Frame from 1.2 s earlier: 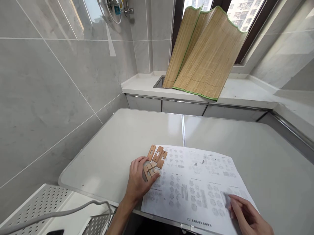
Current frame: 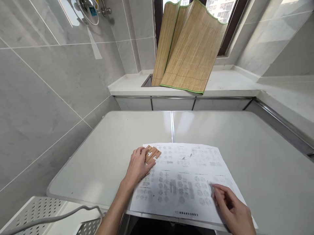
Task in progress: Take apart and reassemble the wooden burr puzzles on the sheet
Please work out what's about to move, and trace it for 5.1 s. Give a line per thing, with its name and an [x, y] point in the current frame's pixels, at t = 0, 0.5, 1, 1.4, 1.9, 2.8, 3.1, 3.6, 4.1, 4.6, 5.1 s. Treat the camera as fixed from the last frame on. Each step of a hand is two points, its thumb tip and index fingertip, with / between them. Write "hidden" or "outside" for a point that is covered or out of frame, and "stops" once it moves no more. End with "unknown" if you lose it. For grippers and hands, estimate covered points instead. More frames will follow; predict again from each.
flat brown wooden piece with closed slot: [148, 149] [165, 155] [174, 166] [174, 166] [168, 163] [173, 167] [173, 167] [171, 167] [173, 168] [174, 171] [176, 173]
flat brown notched wooden piece: [153, 152] [168, 160] [181, 171] [178, 169] stops
flat brown notched wooden piece: [156, 155] [172, 166] [185, 178] [185, 179] [185, 178] [180, 177] [179, 176] [175, 174] [173, 171] [172, 166] [171, 166]
left hand: [153, 162]/[151, 152] [171, 174]/[169, 158] [174, 171]/[174, 164] [172, 168]/[172, 171] [164, 167]/[168, 167] [168, 174]/[172, 168] [168, 174]/[171, 167] [166, 174]/[170, 164] [166, 176]/[172, 167] [168, 178]/[175, 170] [168, 178]/[175, 172]
right hand: [215, 192]/[213, 189] [214, 191]/[213, 188] [198, 191]/[199, 181] [183, 185]/[189, 169] [189, 178]/[187, 164] [175, 174]/[175, 178] [176, 173]/[174, 178] [174, 177]/[170, 178] [174, 174]/[170, 179] [174, 175]/[173, 186] [172, 175]/[171, 186]

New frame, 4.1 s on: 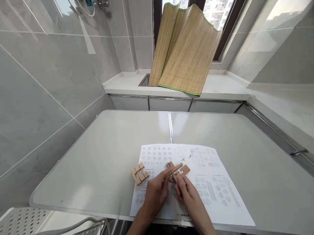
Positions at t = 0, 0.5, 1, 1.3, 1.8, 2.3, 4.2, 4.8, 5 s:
flat brown wooden piece with closed slot: [174, 170] [175, 173] [177, 174] [172, 168] [169, 167] [161, 172] [164, 176] [170, 172] [172, 173]
flat brown notched wooden piece: [184, 171] [184, 171] [184, 171] [184, 171] [181, 172] [180, 180] [162, 173] [170, 176] [172, 176]
flat brown notched wooden piece: [174, 172] [173, 167] [172, 167] [170, 169] [167, 167] [160, 170] [162, 173] [169, 169] [175, 173]
left hand: [168, 178]/[174, 169] [171, 180]/[177, 172] [170, 180]/[178, 174] [167, 176]/[171, 168] [166, 175]/[170, 167] [157, 167]/[160, 176] [162, 171]/[168, 180] [171, 182]/[167, 166] [181, 199]/[164, 164]
right hand: [178, 176]/[172, 182] [177, 177]/[175, 188] [176, 177]/[174, 188] [180, 180]/[176, 179] [179, 177]/[187, 166] [180, 196]/[184, 169] [165, 188]/[165, 164] [172, 178]/[172, 168] [178, 175]/[175, 170]

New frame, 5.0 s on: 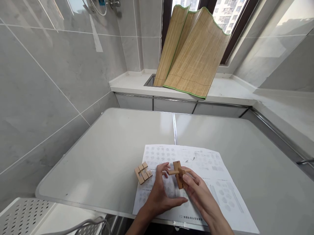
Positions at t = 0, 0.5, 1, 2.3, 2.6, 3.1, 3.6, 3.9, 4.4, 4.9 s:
flat brown wooden piece with closed slot: [178, 172] [178, 182] [195, 175] [224, 163] stops
flat brown notched wooden piece: [178, 176] [179, 185] [197, 173] [223, 162] stops
flat brown notched wooden piece: [181, 173] [182, 182] [199, 175] [220, 163] stops
pale notched wooden bar: [139, 176] [139, 176] [139, 176] [139, 176] [140, 173] [158, 176] [166, 179] [165, 181] stops
pale notched wooden bar: [143, 172] [143, 172] [143, 172] [143, 172] [144, 170] [162, 172] [172, 177] stops
pale notched wooden bar: [147, 170] [147, 170] [147, 170] [147, 170] [147, 168] [165, 171] [176, 177] [177, 181] stops
left hand: [185, 200]/[169, 164] [186, 203]/[179, 169] [185, 200]/[174, 166] [148, 178]/[138, 161] [150, 174]/[143, 159] [166, 179]/[163, 162] [171, 189]/[168, 170] [170, 191]/[164, 169] [172, 192]/[166, 171] [170, 194]/[164, 172]
right hand: [184, 175]/[180, 170] [188, 181]/[179, 178] [201, 178]/[198, 171] [205, 192]/[204, 186] [205, 191]/[203, 186] [205, 191]/[203, 186] [189, 192]/[186, 184] [179, 189]/[178, 184] [182, 188]/[177, 187] [182, 180]/[174, 179]

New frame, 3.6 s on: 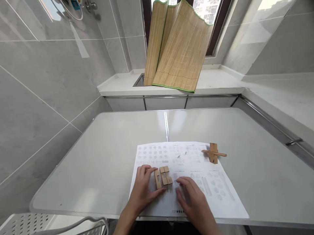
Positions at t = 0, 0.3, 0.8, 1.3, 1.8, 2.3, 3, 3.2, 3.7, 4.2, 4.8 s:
pale notched wooden bar: [158, 179] [156, 181] [158, 181] [157, 182] [158, 184] [158, 184] [159, 187] [159, 187] [152, 180] [153, 181] [156, 187]
pale notched wooden bar: [163, 176] [162, 175] [162, 175] [162, 175] [162, 175] [162, 175] [162, 175] [162, 175] [162, 175] [165, 180] [159, 185]
pale notched wooden bar: [168, 175] [169, 180] [166, 182] [165, 181] [159, 182] [157, 182] [158, 181] [158, 181] [151, 175] [152, 176] [154, 183]
left hand: [163, 188]/[159, 169] [161, 191]/[154, 170] [163, 191]/[156, 171] [161, 193]/[155, 172] [161, 194]/[155, 173] [162, 198]/[156, 174] [162, 200]/[157, 177] [163, 200]/[157, 177] [157, 188]/[148, 171] [157, 191]/[149, 172] [160, 199]/[153, 177]
right hand: [179, 189]/[177, 181] [170, 188]/[169, 182] [169, 187]/[167, 186] [170, 178]/[164, 178] [162, 183]/[160, 178] [160, 182]/[158, 177] [161, 181]/[160, 177] [162, 181]/[163, 175] [162, 184]/[164, 170] [165, 187]/[164, 177] [162, 189]/[154, 185]

